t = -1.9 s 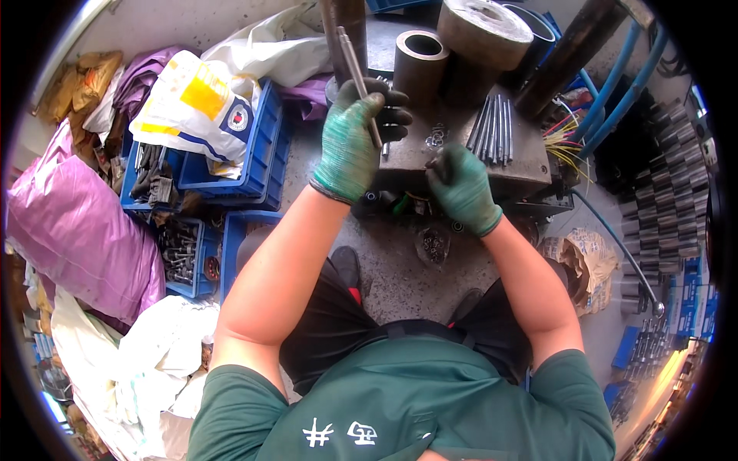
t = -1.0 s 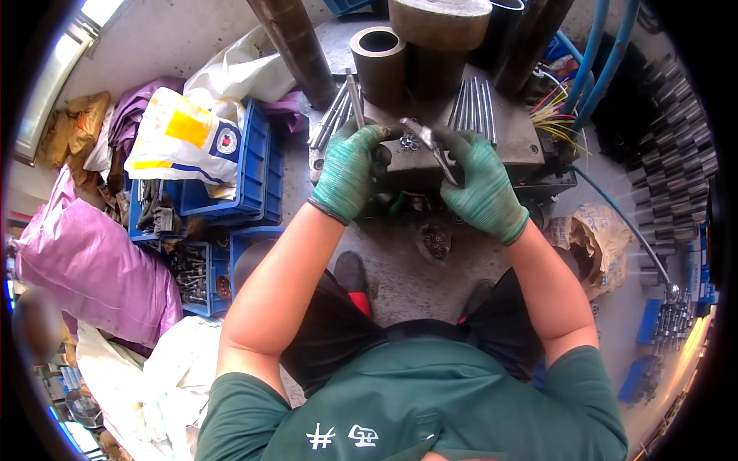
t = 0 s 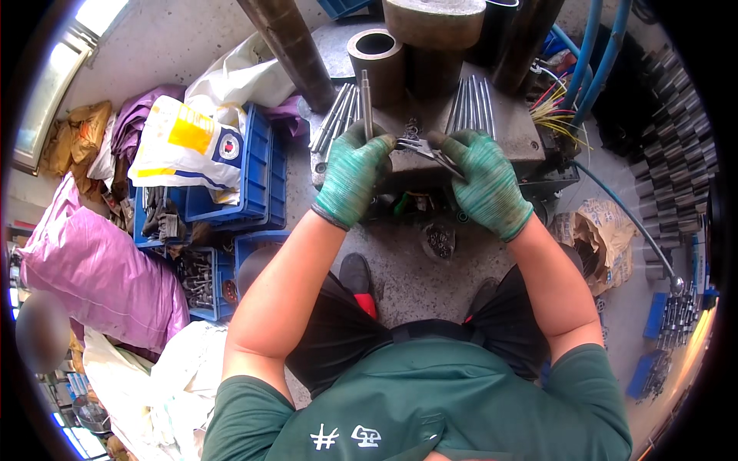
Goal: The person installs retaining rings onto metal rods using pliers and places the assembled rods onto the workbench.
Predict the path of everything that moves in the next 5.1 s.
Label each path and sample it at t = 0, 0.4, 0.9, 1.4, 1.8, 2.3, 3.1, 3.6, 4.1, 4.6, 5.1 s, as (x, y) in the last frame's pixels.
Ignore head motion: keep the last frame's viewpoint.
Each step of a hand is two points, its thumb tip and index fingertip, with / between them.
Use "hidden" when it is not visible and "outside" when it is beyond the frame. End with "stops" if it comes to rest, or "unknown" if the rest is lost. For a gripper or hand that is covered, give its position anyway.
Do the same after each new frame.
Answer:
metal snap ring pliers: (430, 153) (463, 122) (466, 155) (453, 173) (450, 170) (483, 134) (522, 97) (541, 103) (554, 94) (493, 101) (500, 113)
steel rod: (367, 109) (398, 116) (420, 144) (420, 156) (413, 157) (345, 103) hidden hidden hidden hidden hidden
bunch of steel rods: (338, 116) (338, 116) (338, 116) (338, 116) (338, 116) (338, 116) (349, 114) (307, 180) (286, 277) hidden hidden
left hand: (388, 139)/(386, 137) (381, 138)/(392, 123) (395, 160)/(404, 140) (406, 158)/(413, 153) (403, 147)/(415, 154) (353, 119)/(352, 109) (338, 137)/(321, 111) (324, 166)/(325, 170) (298, 288)/(298, 283) (266, 227)/(257, 219) (365, 92)/(363, 77)
right hand: (459, 169)/(434, 136) (469, 147)/(464, 114) (478, 177)/(460, 143) (468, 193)/(448, 160) (465, 187)/(446, 150) (483, 166)/(470, 144) (517, 122)/(506, 106) (528, 107)/(523, 93) (532, 112)/(525, 104) (507, 125)/(513, 110) (502, 123)/(503, 105)

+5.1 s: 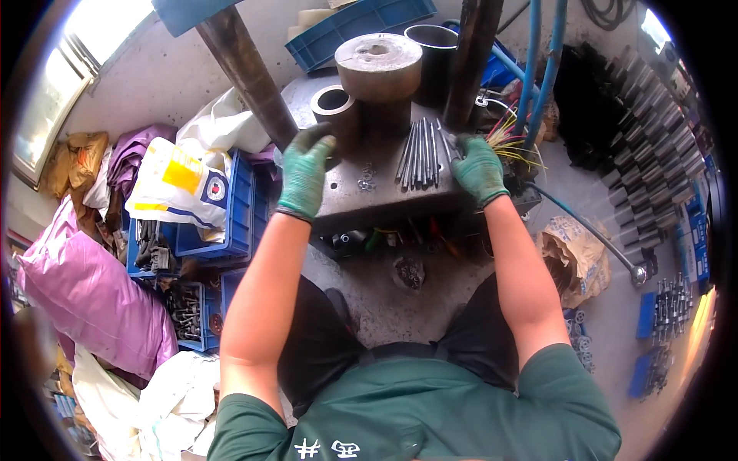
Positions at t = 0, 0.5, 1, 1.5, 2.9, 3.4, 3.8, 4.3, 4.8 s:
metal snap ring pliers: (454, 148) (474, 126) (432, 169) (459, 159) (387, 188) (409, 173) (415, 194) (413, 197) (392, 205)
steel rod: hidden (449, 135) (342, 155) (381, 209) (333, 175) (357, 169) (377, 182) (383, 178) (377, 178)
left hand: (328, 141)/(328, 127) (362, 163)/(361, 151) (359, 171)/(364, 161) (373, 213)/(374, 200) (349, 175)/(345, 174) (347, 177)/(355, 170) (365, 192)/(365, 175) (357, 194)/(370, 174) (349, 188)/(371, 172)
right hand: (456, 157)/(457, 140) (463, 149)/(468, 117) (412, 179)/(412, 160) (440, 164)/(438, 150) (410, 209)/(390, 174) (421, 190)/(409, 161) (423, 208)/(407, 181) (422, 215)/(402, 189) (405, 226)/(388, 197)

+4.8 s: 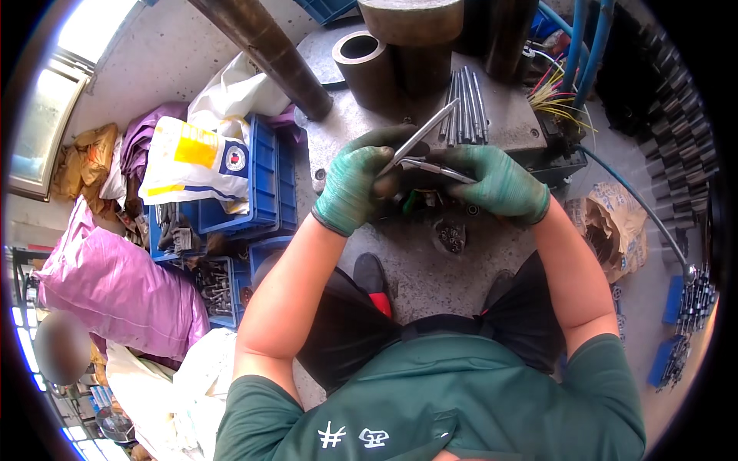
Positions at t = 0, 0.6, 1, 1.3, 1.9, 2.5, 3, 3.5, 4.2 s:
metal snap ring pliers: (436, 168) (422, 178) (408, 181) (430, 153) (452, 133) (433, 153) (438, 149) (468, 130) (458, 167)
steel rod: (417, 137) (364, 108) (334, 117) (335, 115) (390, 117) (359, 117) (378, 113) (410, 128) (424, 152)
left hand: (385, 151)/(408, 130) (363, 140)/(369, 112) (332, 130)/(354, 112) (351, 135)/(361, 112) (405, 145)/(406, 143) (384, 139)/(383, 138) (389, 138)/(394, 135) (395, 150)/(397, 135) (408, 155)/(415, 150)
right hand: (452, 193)/(430, 159) (434, 185)/(427, 164) (418, 185)/(419, 167) (426, 168)/(424, 154) (440, 156)/(434, 131) (462, 167)/(435, 133) (464, 163)/(442, 134) (478, 153)/(467, 118) (474, 184)/(452, 152)

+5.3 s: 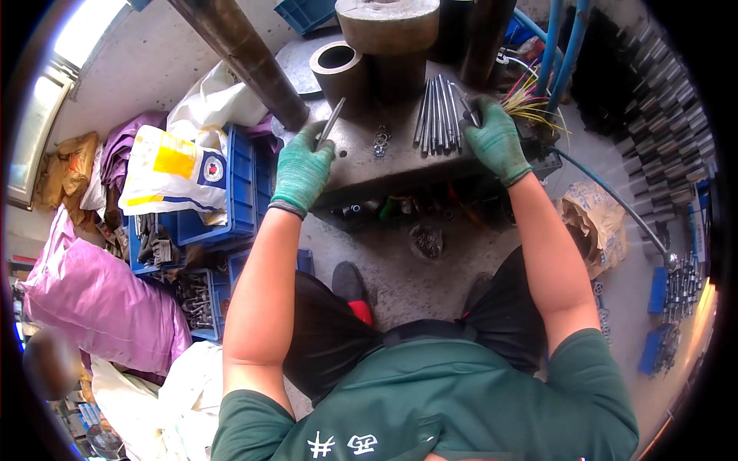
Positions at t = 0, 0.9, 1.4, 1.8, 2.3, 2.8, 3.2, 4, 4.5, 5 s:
metal snap ring pliers: (468, 108) (505, 86) (458, 133) (469, 138) (462, 152) (419, 156) (406, 148) (401, 154) (424, 137) (446, 136)
steel rod: (329, 124) (313, 135) (299, 144) stops
steel rod: hidden (461, 83) (408, 153) (386, 140) (361, 118) (345, 112) (348, 116) (347, 121) (363, 124) (384, 135)
left hand: (331, 146)/(331, 132) (323, 139)/(325, 114) (378, 164)/(390, 143) (371, 157)/(372, 141) (359, 141)/(358, 130) (352, 136)/(348, 126) (353, 138)/(352, 130) (363, 141)/(363, 143) (353, 139)/(366, 135) (365, 153)/(367, 143)
right hand: (463, 122)/(470, 103) (486, 99)/(486, 78) (440, 139)/(431, 127) (454, 126)/(448, 127) (445, 133)/(439, 137) (420, 162)/(407, 163) (418, 183)/(405, 136) (431, 174)/(405, 138) (441, 159)/(424, 130) (456, 157)/(438, 128)

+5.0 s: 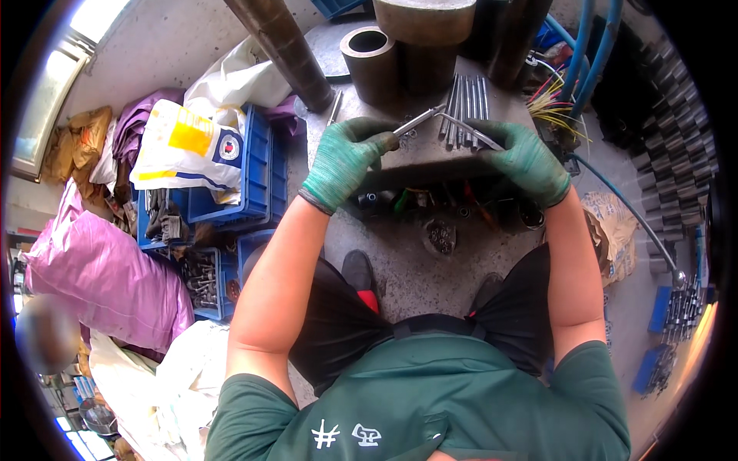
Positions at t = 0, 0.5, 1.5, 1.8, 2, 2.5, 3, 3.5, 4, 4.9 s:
metal snap ring pliers: (473, 131) (450, 158) (425, 164) (416, 179) (405, 189) (395, 183) (433, 108) (443, 119) (419, 142) (457, 118)
steel rod: (412, 124) (422, 134) (406, 130) (378, 122) (352, 113) (349, 101) (353, 105) (398, 106) (347, 107) (392, 112)
left hand: (392, 140)/(393, 131) (389, 141)/(408, 132) (377, 146)/(404, 130) (355, 129)/(385, 117) (346, 122)/(362, 98) (359, 131)/(363, 104) (369, 136)/(372, 114) (405, 135)/(404, 123) (370, 126)/(371, 124) (375, 135)/(382, 119)
right hand: (482, 153)/(465, 122) (461, 183)/(437, 153) (436, 192)/(419, 158) (431, 197)/(421, 170) (422, 189)/(415, 164) (403, 184)/(408, 166) (419, 126)/(421, 118) (419, 131)/(416, 120) (452, 167)/(427, 126) (461, 145)/(456, 111)

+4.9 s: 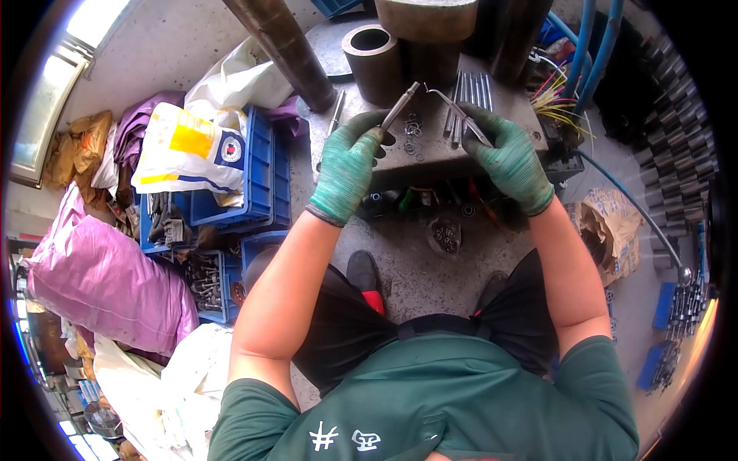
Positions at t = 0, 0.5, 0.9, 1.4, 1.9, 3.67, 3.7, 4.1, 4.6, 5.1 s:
metal snap ring pliers: (461, 115) (464, 148) (448, 161) (466, 129) (490, 107) (413, 170) (411, 171) (425, 162) (542, 129) (547, 145)
steel rod: (395, 111) (418, 137) (415, 146) (356, 102) (333, 119) hidden hidden hidden (335, 130) (335, 130)
steel rod: hidden hidden hidden hidden hidden (327, 98) (325, 99) (345, 104) (414, 236) (419, 235)
left hand: (378, 134)/(386, 117) (393, 148)/(403, 130) (402, 145)/(410, 139) (362, 123)/(368, 119) (328, 132)/(320, 111) (346, 112)/(353, 103) (346, 113)/(354, 105) (365, 127)/(373, 116) (403, 249)/(405, 237) (416, 244)/(416, 238)
right hand: (466, 143)/(460, 109) (478, 170)/(456, 138) (467, 185)/(444, 147) (471, 160)/(460, 136) (494, 121)/(497, 103) (427, 173)/(426, 162) (427, 173)/(426, 162) (432, 163)/(431, 154) (515, 128)/(515, 116) (532, 145)/(522, 137)

